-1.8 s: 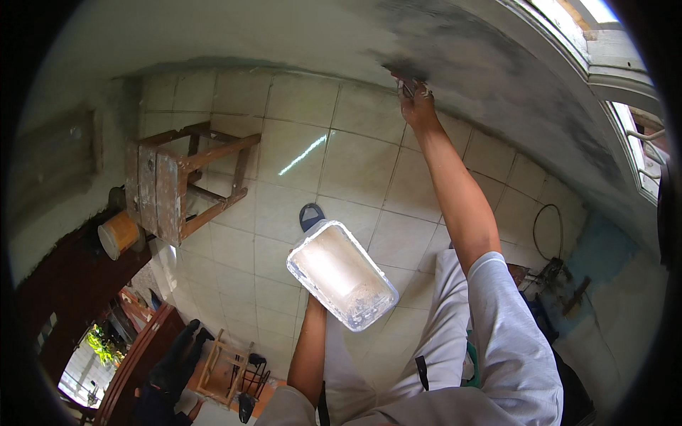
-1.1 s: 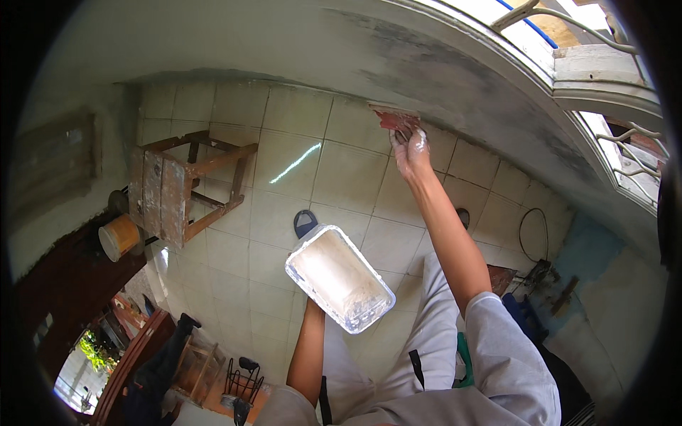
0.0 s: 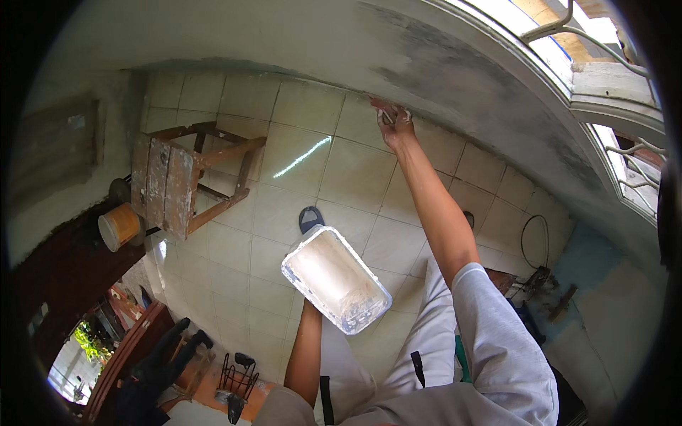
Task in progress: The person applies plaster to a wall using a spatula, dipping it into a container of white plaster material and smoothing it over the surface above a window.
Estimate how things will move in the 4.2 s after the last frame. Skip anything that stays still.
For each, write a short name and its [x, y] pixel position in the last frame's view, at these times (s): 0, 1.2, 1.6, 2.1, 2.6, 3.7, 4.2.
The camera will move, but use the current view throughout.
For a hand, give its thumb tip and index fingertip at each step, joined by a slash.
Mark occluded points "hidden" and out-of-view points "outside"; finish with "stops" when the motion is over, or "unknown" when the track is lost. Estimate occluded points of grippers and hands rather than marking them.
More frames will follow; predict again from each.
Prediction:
red plastic spatula: [385, 105] [402, 68] [472, 122] [417, 103] [491, 132] [460, 159] [404, 107]
right hand: [399, 102]/[397, 98] [420, 70]/[414, 67] [491, 146]/[486, 139] [424, 103]/[422, 100] [508, 159]/[500, 153] [472, 170]/[467, 165] [417, 108]/[415, 104]

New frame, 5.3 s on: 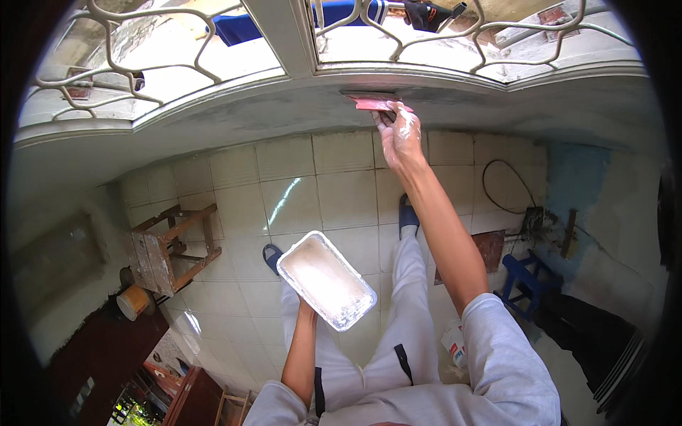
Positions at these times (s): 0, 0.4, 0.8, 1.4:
white rectangular plaster container: [326, 280] [317, 280] [303, 317] [299, 326]
red plastic spatula: [374, 102] [443, 242] outside [288, 408]
left hand: [284, 267]/[314, 248] [254, 278]/[291, 248] [218, 321]/[266, 268] [241, 349]/[278, 289]
right hand: [391, 104]/[385, 103] [475, 255]/[465, 247] outside [331, 421]/[307, 401]

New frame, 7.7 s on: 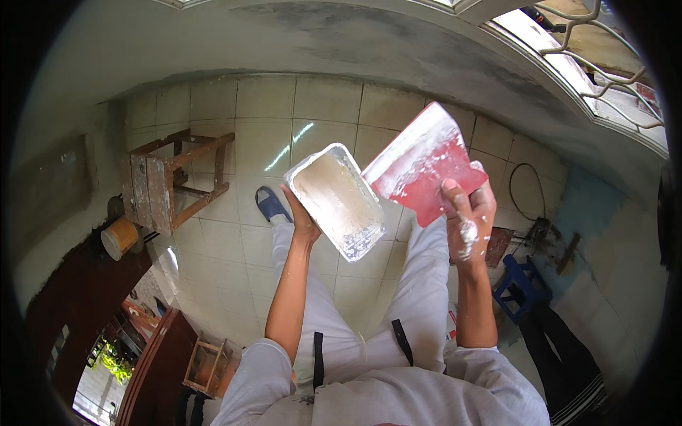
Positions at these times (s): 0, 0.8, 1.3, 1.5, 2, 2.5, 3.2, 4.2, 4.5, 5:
white rectangular plaster container: hidden [339, 205] [339, 207] [328, 205] [293, 204] [288, 197] [288, 192] [272, 206] stops
red plastic spatula: [426, 167] [339, 211] [367, 221] [381, 213] [343, 107] [343, 73] [329, 86] [327, 89] [323, 84] [327, 64]
right hand: [450, 180]/[451, 167] [358, 225]/[352, 193] [383, 219]/[385, 199] [394, 208]/[393, 189] [351, 111]/[350, 107] [347, 70]/[346, 67] [333, 86]/[336, 84] [332, 94]/[336, 87] [327, 82]/[330, 79] [335, 64]/[333, 61]

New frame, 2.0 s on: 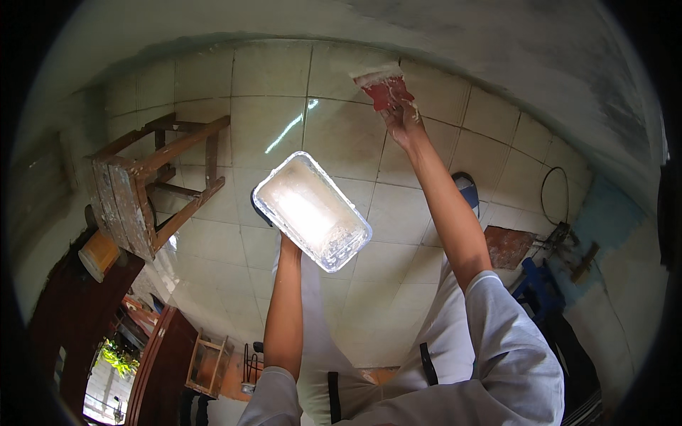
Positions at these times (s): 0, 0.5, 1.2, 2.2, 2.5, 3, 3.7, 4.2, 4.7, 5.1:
white rectangular plaster container: [312, 211] [305, 201] [305, 195] [285, 216] [284, 209] [282, 211] [286, 203] [291, 219] [318, 211] [321, 219]
red plastic spatula: [384, 87] [382, 43] [362, 59] [368, 60] [352, 56] [366, 29] [357, 48] [393, 31] [393, 55] [417, 36]
left hand: [274, 195]/[304, 182] [269, 186]/[298, 176] [273, 173]/[304, 165] [254, 189]/[286, 180] [256, 185]/[287, 176] [255, 183]/[285, 175] [259, 179]/[287, 170] [267, 192]/[296, 183] [294, 184]/[321, 178] [297, 188]/[325, 181]
right hand: [396, 94]/[393, 88] [389, 40]/[386, 36] [368, 58]/[370, 57] [376, 68]/[379, 60] [358, 54]/[361, 51] [378, 29]/[375, 25] [364, 50]/[363, 48] [403, 42]/[403, 33] [401, 52]/[399, 50] [429, 41]/[427, 38]

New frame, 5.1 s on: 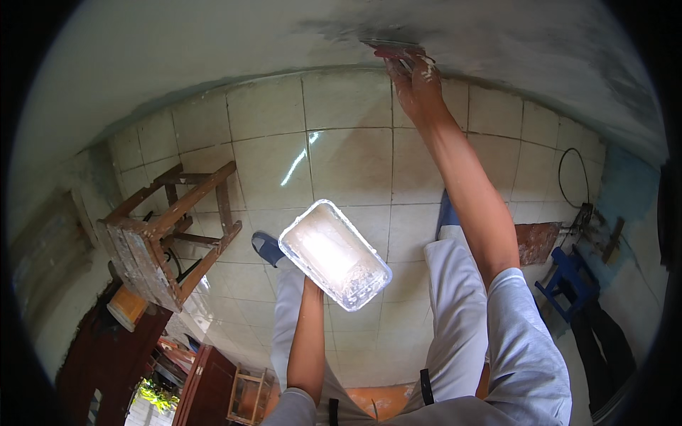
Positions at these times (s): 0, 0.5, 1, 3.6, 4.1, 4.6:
red plastic spatula: [393, 50] [390, 75] [405, 85] [416, 85] [391, 67] [426, 91]
right hand: [406, 52]/[404, 49] [400, 67]/[399, 67] [413, 96]/[415, 90] [427, 88]/[424, 84] [400, 65]/[397, 59] [436, 97]/[434, 90]

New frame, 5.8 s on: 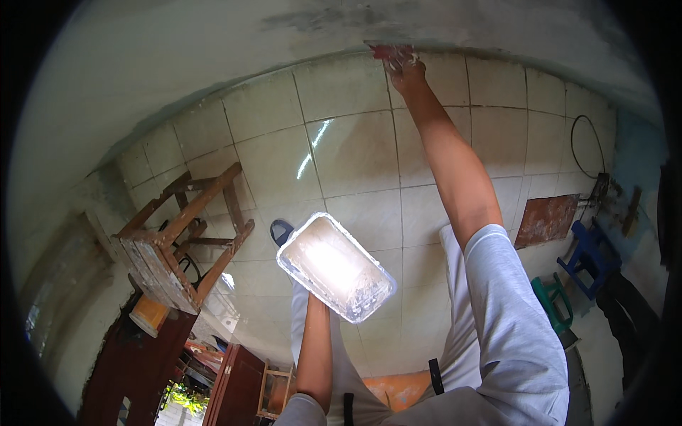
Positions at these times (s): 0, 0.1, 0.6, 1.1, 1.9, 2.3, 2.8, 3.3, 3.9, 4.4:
white rectangular plaster container: hidden hidden hidden hidden [295, 259] [292, 263] [296, 299] [304, 411] outside hidden
red plastic spatula: [391, 52] [381, 35] [371, 71] [353, 58] [342, 76] [334, 60] [399, 82] hidden hidden hidden
right hand: [401, 48]/[399, 47] [397, 33]/[393, 33] [383, 73]/[384, 66] [360, 56]/[363, 47] [346, 80]/[350, 71] [342, 61]/[343, 53] [440, 106]/[421, 82] unknown

